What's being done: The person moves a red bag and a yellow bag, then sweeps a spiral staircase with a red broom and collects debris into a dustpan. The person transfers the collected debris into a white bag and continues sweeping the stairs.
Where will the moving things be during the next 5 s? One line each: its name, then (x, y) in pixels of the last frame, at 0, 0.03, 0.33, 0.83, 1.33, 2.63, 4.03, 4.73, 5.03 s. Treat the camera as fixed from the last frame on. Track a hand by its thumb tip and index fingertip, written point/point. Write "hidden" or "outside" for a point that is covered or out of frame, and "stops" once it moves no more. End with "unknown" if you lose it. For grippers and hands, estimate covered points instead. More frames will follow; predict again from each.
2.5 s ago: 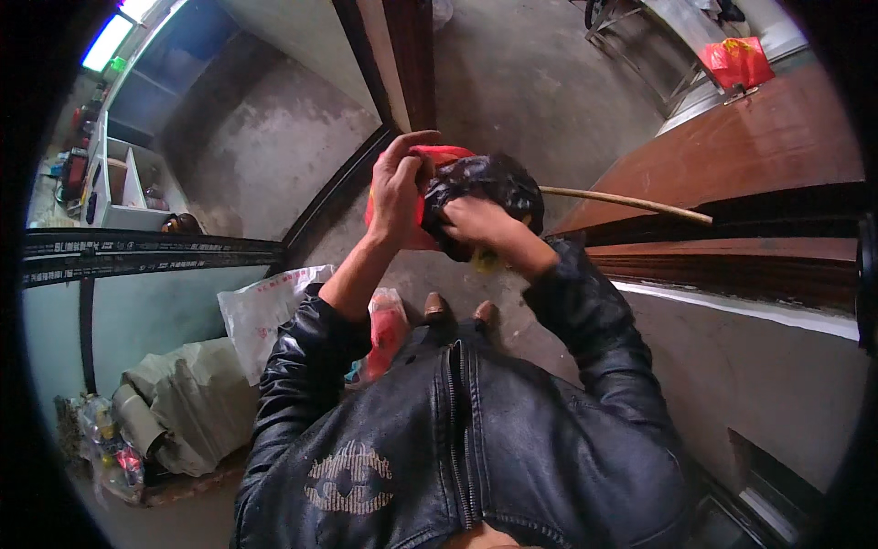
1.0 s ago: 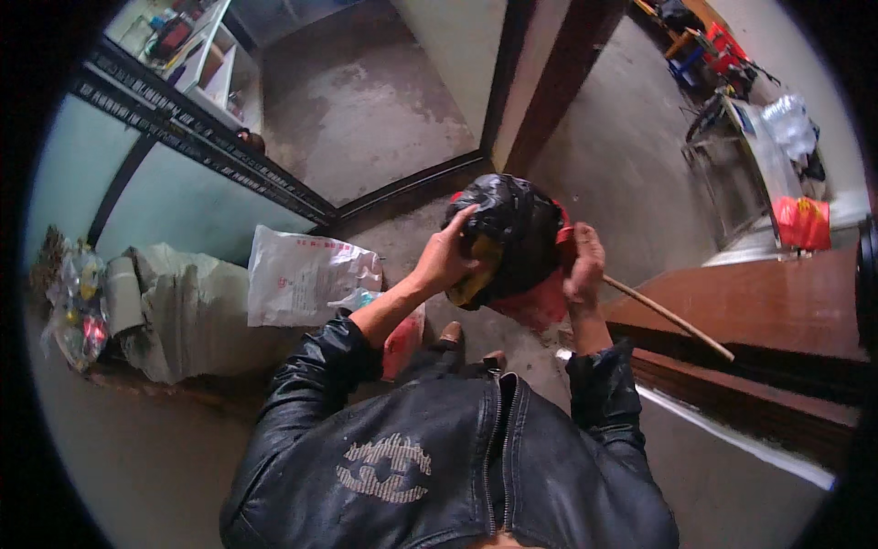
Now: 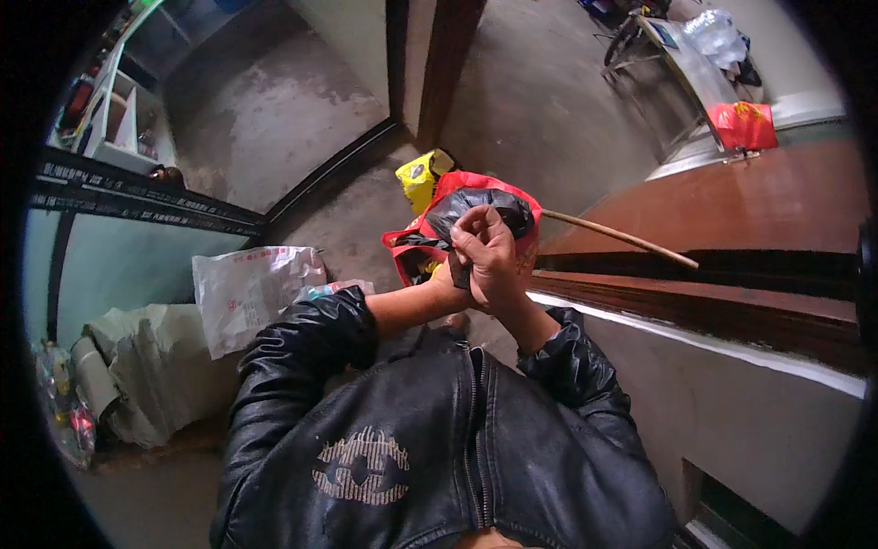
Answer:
red tote bag: (473, 226) (477, 227) (492, 277) (476, 249) (505, 252) (449, 169) (491, 99) (494, 57) (505, 48)
black plastic bag: (466, 217) (471, 217) (489, 229) (496, 241) (509, 269) (509, 161) (534, 65) (542, 19) (550, 7)
green broom with wooden handle: (590, 226) (590, 226) (590, 226) (590, 226) (590, 226) (590, 226) (637, 135) (648, 144) (654, 142)
left hand: (494, 287)/(495, 267) (495, 288)/(496, 271) (494, 269)/(500, 260) (495, 306)/(527, 273) (496, 308)/(509, 289) (508, 136)/(508, 109) (510, 35)/(514, 40) (522, 1)/(526, 7) outside
right hand: (455, 230)/(464, 223) (462, 229)/(470, 223) (534, 221)/(544, 214) (519, 249)/(515, 236) (464, 263)/(457, 256) (537, 109)/(543, 92) (649, 166)/(649, 167) (689, 162)/(689, 163) (625, 54)/(623, 45)

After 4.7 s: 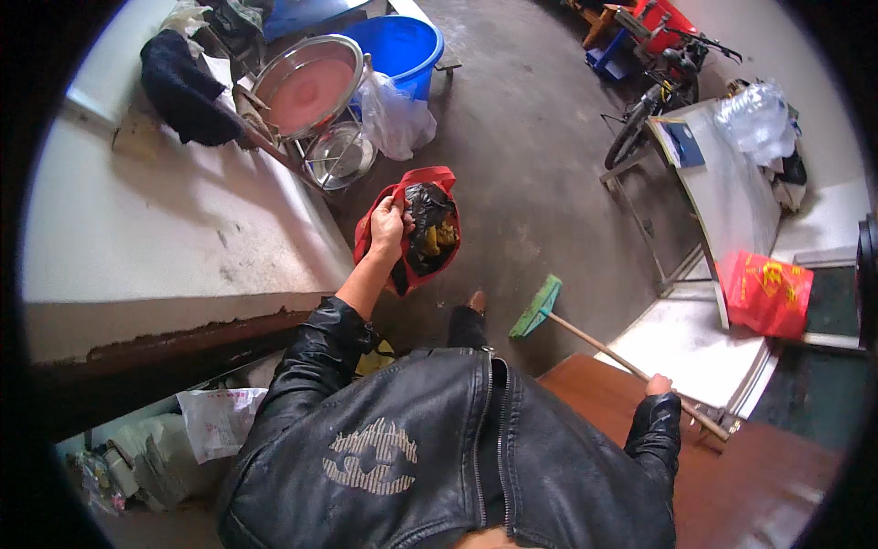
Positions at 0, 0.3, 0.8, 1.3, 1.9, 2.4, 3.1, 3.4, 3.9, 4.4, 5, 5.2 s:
red tote bag: (412, 231) (430, 210) (441, 193) (400, 136) (416, 163) (416, 141) (413, 165) (413, 165) hidden hidden hidden hidden
black plastic bag: (429, 224) (452, 186) (451, 143) (394, 89) (394, 115) (422, 116) hidden hidden hidden hidden hidden hidden
yellow bag with black straps: (376, 358) (376, 358) (376, 358) (376, 358) (376, 358) (376, 358) (376, 358) (376, 358) (376, 358) (349, 383) (338, 493) (328, 478)
left hand: (397, 195)/(405, 205) (417, 162)/(424, 169) (415, 125)/(424, 129) (399, 119)/(396, 118) (401, 139)/(393, 146) (436, 212)/(432, 221) (569, 320)/(563, 327) (547, 351)/(542, 355) (467, 431)/(464, 430) (428, 461)/(430, 457) (344, 502)/(345, 491) (330, 496)/(333, 490)
right hand: (651, 382)/(653, 379) (591, 232)/(595, 211) (447, 108)/(444, 109) (386, 49)/(387, 52) (376, 82)/(377, 83) (414, 93)/(410, 92) (393, 239)/(387, 242) (376, 308)/(373, 313) (354, 356)/(350, 363) (349, 381)/(341, 384) (350, 503)/(344, 509) (297, 499)/(280, 494)

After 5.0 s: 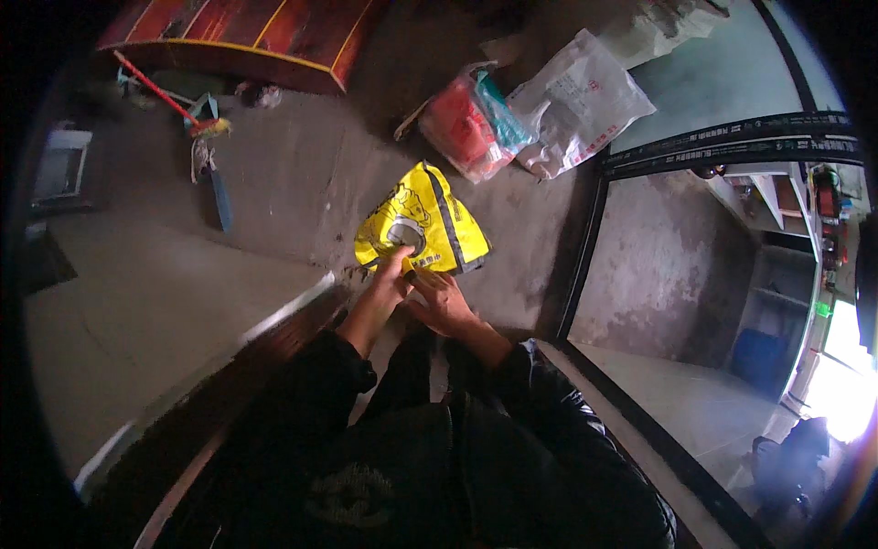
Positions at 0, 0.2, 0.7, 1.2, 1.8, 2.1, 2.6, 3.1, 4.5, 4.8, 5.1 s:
yellow bag with black straps: (420, 226) (440, 209) (542, 166) (595, 202) (593, 204) (597, 162) (614, 125) (572, 124) (645, 115) (609, 145) (619, 113)
clear plastic bag with teal and red packets: (471, 124) (471, 124) (471, 124) (473, 120) (467, 119) (471, 109) (506, 71) (506, 76) (544, 57) (550, 67) (530, 59)
left hand: (408, 244)/(416, 244) (427, 218)/(427, 218) (554, 181)/(551, 183) (534, 137)/(522, 125) (509, 123)/(505, 125) (468, 79)/(475, 83) (498, 17)/outside (558, 25)/(550, 31) (654, 44)/(653, 55) (619, 21)/(621, 31) (584, 23)/(588, 27)
right hand: (414, 302)/(411, 275) (484, 222)/(508, 191) (542, 167)/(544, 165) (600, 203)/(602, 206) (598, 203)/(599, 208) (605, 166)/(611, 166) (629, 137)/(636, 131) (589, 135)/(596, 128) (660, 173)/(691, 172) (639, 193)/(632, 193) (679, 180)/(670, 180)

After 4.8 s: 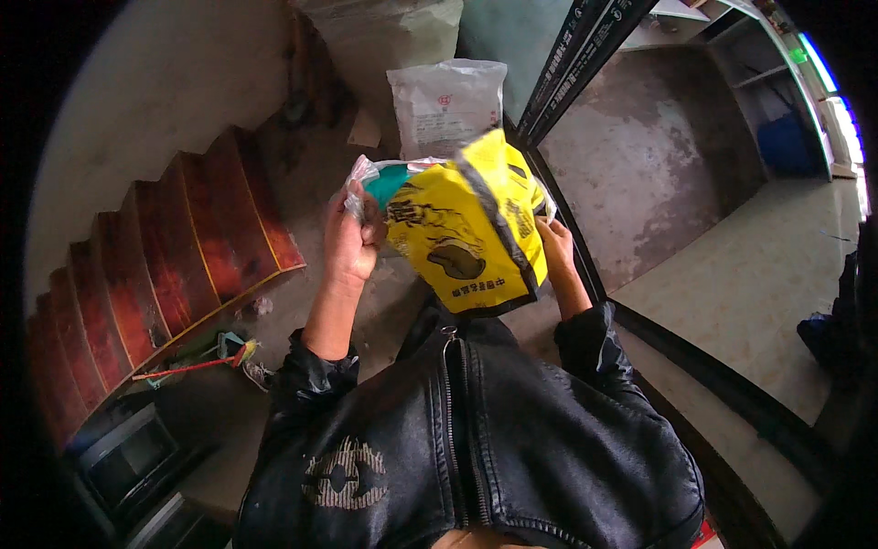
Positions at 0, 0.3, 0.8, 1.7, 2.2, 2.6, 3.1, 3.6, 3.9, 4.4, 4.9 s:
yellow bag with black straps: (469, 226) (452, 196) (433, 191) (435, 177) (489, 196) (560, 293) (585, 312) (560, 311) (529, 325) (533, 349) (551, 413)
clear plastic bag with teal and red packets: (386, 185) (367, 202) (509, 235) (521, 226) (531, 283) (529, 378) (565, 451) (596, 509) (602, 497) (651, 450) (683, 413)
left hand: (353, 184)/(365, 185) (348, 190)/(357, 177) (357, 208)/(361, 193) (355, 183)/(365, 179) (479, 270)/(453, 185) (535, 284)/(542, 281) (566, 277)/(565, 286) (561, 284)/(564, 274) (534, 302)/(542, 293) (526, 336)/(526, 324) (537, 425)/(528, 416)
right hand: (534, 219)/(530, 220) (548, 197)/(542, 202) (538, 176)/(531, 170) (541, 179)/(535, 177) (543, 267)/(542, 252) (575, 375)/(568, 369) (585, 505)/(582, 501) (611, 547)/(608, 544) (623, 533)/(616, 534) (691, 473)/(690, 470) (745, 398)/(744, 395)

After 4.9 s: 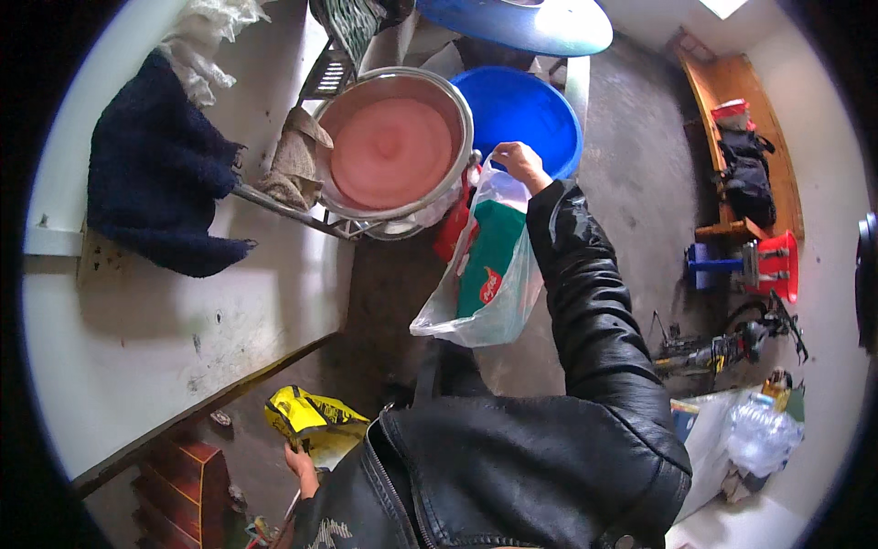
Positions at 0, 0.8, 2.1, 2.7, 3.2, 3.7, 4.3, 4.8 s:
yellow bag with black straps: (317, 423) (349, 391) (304, 468) (259, 463) (197, 441) (118, 417) (96, 359) (174, 444)
clear plastic bag with teal and red packets: (486, 264) (438, 257) (423, 182) stops
left hand: (297, 444)/(287, 442) (326, 417)/(313, 414) (316, 487)/(308, 498) (269, 446)/(258, 436) (213, 426)/(207, 418) (187, 467)/(183, 464) (187, 474)/(185, 472) (185, 467)/(188, 470)
right hand: (492, 156)/(493, 153) (477, 174)/(478, 177) (282, 425)/(276, 421) (224, 451)/(222, 453) (175, 404)/(174, 402) (133, 345)/(135, 343) (131, 295)/(134, 292) (146, 342)/(148, 340)

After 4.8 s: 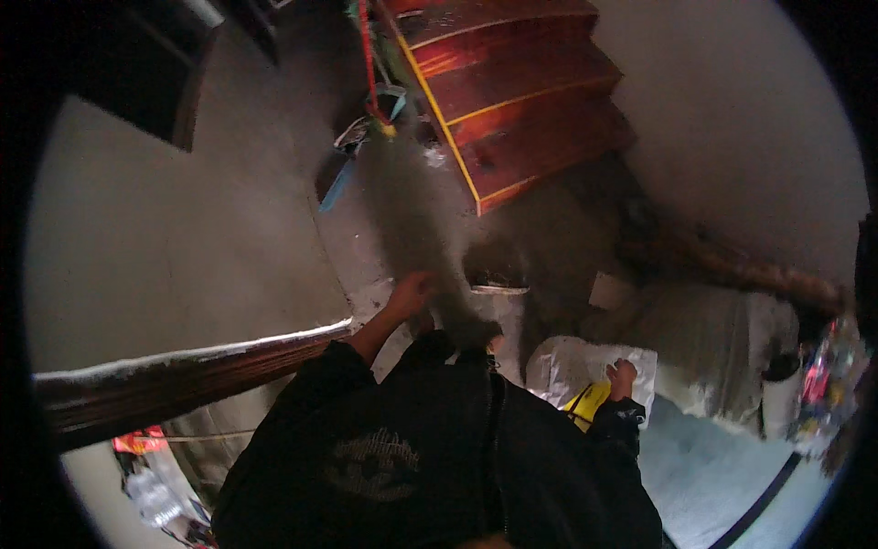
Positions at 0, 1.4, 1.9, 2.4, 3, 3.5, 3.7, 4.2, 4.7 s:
red broom with yellow bristles: (369, 62) (369, 62) (369, 62) (380, 47) (355, 57) (398, 71) (393, 101) (433, 107) (435, 99)
left hand: (433, 292)/(433, 275) (288, 209)/(290, 211) (293, 161)/(294, 162) (279, 144)/(281, 145) (298, 104)/(301, 101) (333, 49)/(348, 34) (352, 20)/(368, 20) outside/(403, 7) outside/(403, 8)
right hand: (619, 355)/(618, 356) (465, 148)/(464, 154) (397, 33)/(400, 32) (386, 8)/(391, 8) (350, 34)/(356, 38) (374, 39)/(381, 39) (367, 58)/(373, 56) (437, 118)/(443, 120) (441, 121)/(445, 125)

